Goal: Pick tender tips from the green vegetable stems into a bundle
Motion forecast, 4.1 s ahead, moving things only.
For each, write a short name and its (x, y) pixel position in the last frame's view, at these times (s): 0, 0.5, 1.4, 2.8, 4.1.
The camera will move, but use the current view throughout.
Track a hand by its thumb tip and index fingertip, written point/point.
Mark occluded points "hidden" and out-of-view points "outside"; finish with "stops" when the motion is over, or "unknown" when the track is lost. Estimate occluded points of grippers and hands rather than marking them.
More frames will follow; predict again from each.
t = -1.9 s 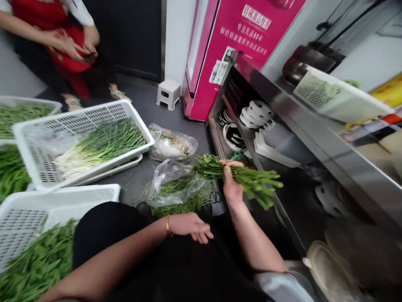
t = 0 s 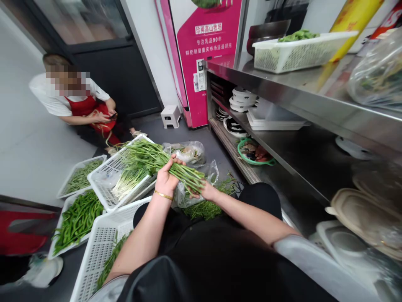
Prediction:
bunch of leafy green vegetable stems: (162, 161) (163, 167) (148, 166) (178, 169) (188, 171)
left hand: (173, 158)/(173, 155) (170, 162)/(171, 159) (167, 173)/(169, 166) (187, 186)/(191, 182) (195, 192)/(197, 191)
right hand: (192, 186)/(191, 191) (186, 189)/(184, 189) (205, 197)/(204, 187) (230, 161)/(233, 168) (195, 166)/(198, 166)

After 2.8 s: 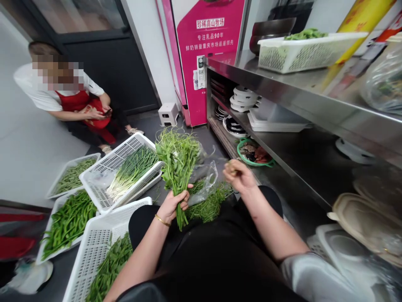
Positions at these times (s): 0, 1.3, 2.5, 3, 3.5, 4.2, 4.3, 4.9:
bunch of leafy green vegetable stems: (178, 172) (188, 174) (178, 176) (168, 179) (39, 224) (146, 182) (167, 177) (182, 177)
left hand: (187, 191)/(191, 186) (196, 197)/(197, 195) (194, 194)/(192, 200) (187, 191)/(185, 198) (95, 226)/(83, 239) (162, 212)/(165, 204) (178, 204)/(182, 195) (196, 202)/(197, 199)
right hand: (234, 165)/(237, 172) (195, 169)/(199, 169) (193, 194)/(199, 198) (185, 202)/(185, 202) (225, 196)/(230, 196) (160, 194)/(163, 186) (174, 180)/(178, 179) (196, 178)/(197, 179)

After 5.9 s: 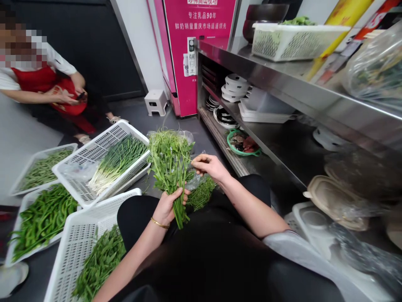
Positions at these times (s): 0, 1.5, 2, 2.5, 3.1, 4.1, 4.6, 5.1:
bunch of leafy green vegetable stems: (171, 168) (176, 168) (168, 169) (173, 166) (173, 168) (164, 169) (173, 169) (155, 168)
left hand: (184, 189)/(186, 184) (180, 194)/(179, 199) (176, 190)/(176, 189) (184, 193)/(183, 192) (183, 187)/(181, 186) (177, 186)/(179, 188) (187, 193)/(185, 191) (170, 180)/(170, 180)
right hand: (193, 164)/(193, 165) (198, 166)/(205, 169) (222, 188)/(226, 186) (185, 161)/(187, 162) (196, 164)/(198, 166) (199, 179)/(200, 184) (180, 173)/(188, 175) (195, 182)/(197, 188)

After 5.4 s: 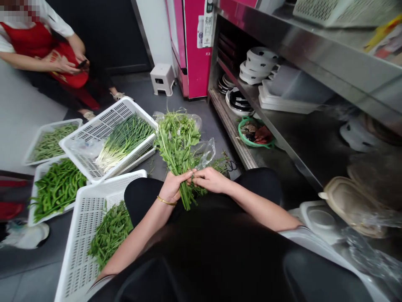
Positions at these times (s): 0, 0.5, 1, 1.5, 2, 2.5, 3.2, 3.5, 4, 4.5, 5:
bunch of leafy green vegetable stems: (178, 153) (166, 153) (177, 158) (177, 158) (177, 161) (162, 151) (139, 163) (146, 159) (153, 162) (152, 170) (169, 161)
left hand: (194, 173)/(193, 171) (188, 176)/(187, 176) (193, 184)/(190, 180) (191, 181)/(187, 179) (178, 189)/(178, 186) (183, 182)/(179, 179) (162, 183)/(165, 178) (168, 187)/(168, 185) (174, 188)/(171, 187) (173, 188)/(174, 185) (179, 190)/(184, 178)
right hand: (195, 180)/(198, 187) (204, 181)/(208, 181) (192, 179)/(188, 176) (191, 180)/(193, 182) (269, 149)/(269, 152) (183, 177)/(185, 173) (175, 192)/(184, 187) (183, 196)/(189, 193) (183, 215)/(192, 206) (129, 171)/(129, 170) (190, 153)/(190, 152)

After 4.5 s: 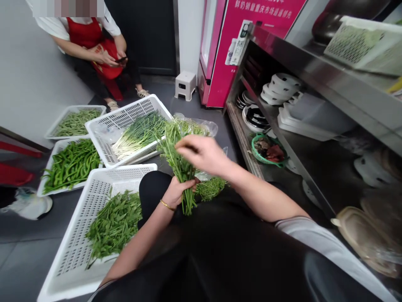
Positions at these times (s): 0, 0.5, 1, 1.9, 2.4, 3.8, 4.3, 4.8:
bunch of leafy green vegetable stems: (180, 161) (198, 156) (203, 153) (194, 152) (199, 152) (201, 155) (202, 159) (198, 147)
left hand: (198, 181)/(197, 179) (203, 184)/(207, 174) (206, 176)/(209, 172) (202, 176)/(203, 180) (207, 178)/(205, 185) (212, 180)/(209, 175) (210, 182)/(211, 179) (212, 174)/(207, 172)
right hand: (175, 154)/(172, 154) (219, 152)/(216, 152) (218, 154)/(214, 160) (242, 146)/(240, 148) (232, 161)/(225, 155) (208, 157)/(206, 164) (215, 160)/(214, 164) (210, 170)/(209, 169)

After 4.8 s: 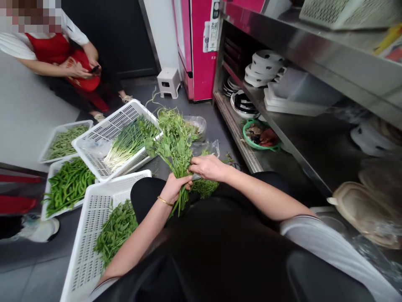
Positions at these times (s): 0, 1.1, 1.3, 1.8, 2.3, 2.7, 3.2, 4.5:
bunch of leafy green vegetable stems: (176, 151) (165, 158) (174, 158) (175, 158) (177, 157) (181, 157) (172, 159) (180, 138)
left hand: (194, 177)/(190, 175) (179, 181)/(182, 181) (186, 180)/(189, 181) (187, 177)/(190, 178) (188, 181)/(191, 182) (190, 182)/(194, 183) (182, 186)/(185, 186) (202, 168)/(199, 168)
right hand: (192, 172)/(192, 171) (211, 175)/(208, 170) (188, 165)/(190, 165) (195, 164)/(193, 166) (203, 149)/(202, 149) (203, 150)/(207, 152) (215, 162)/(217, 162) (191, 160)/(191, 149)

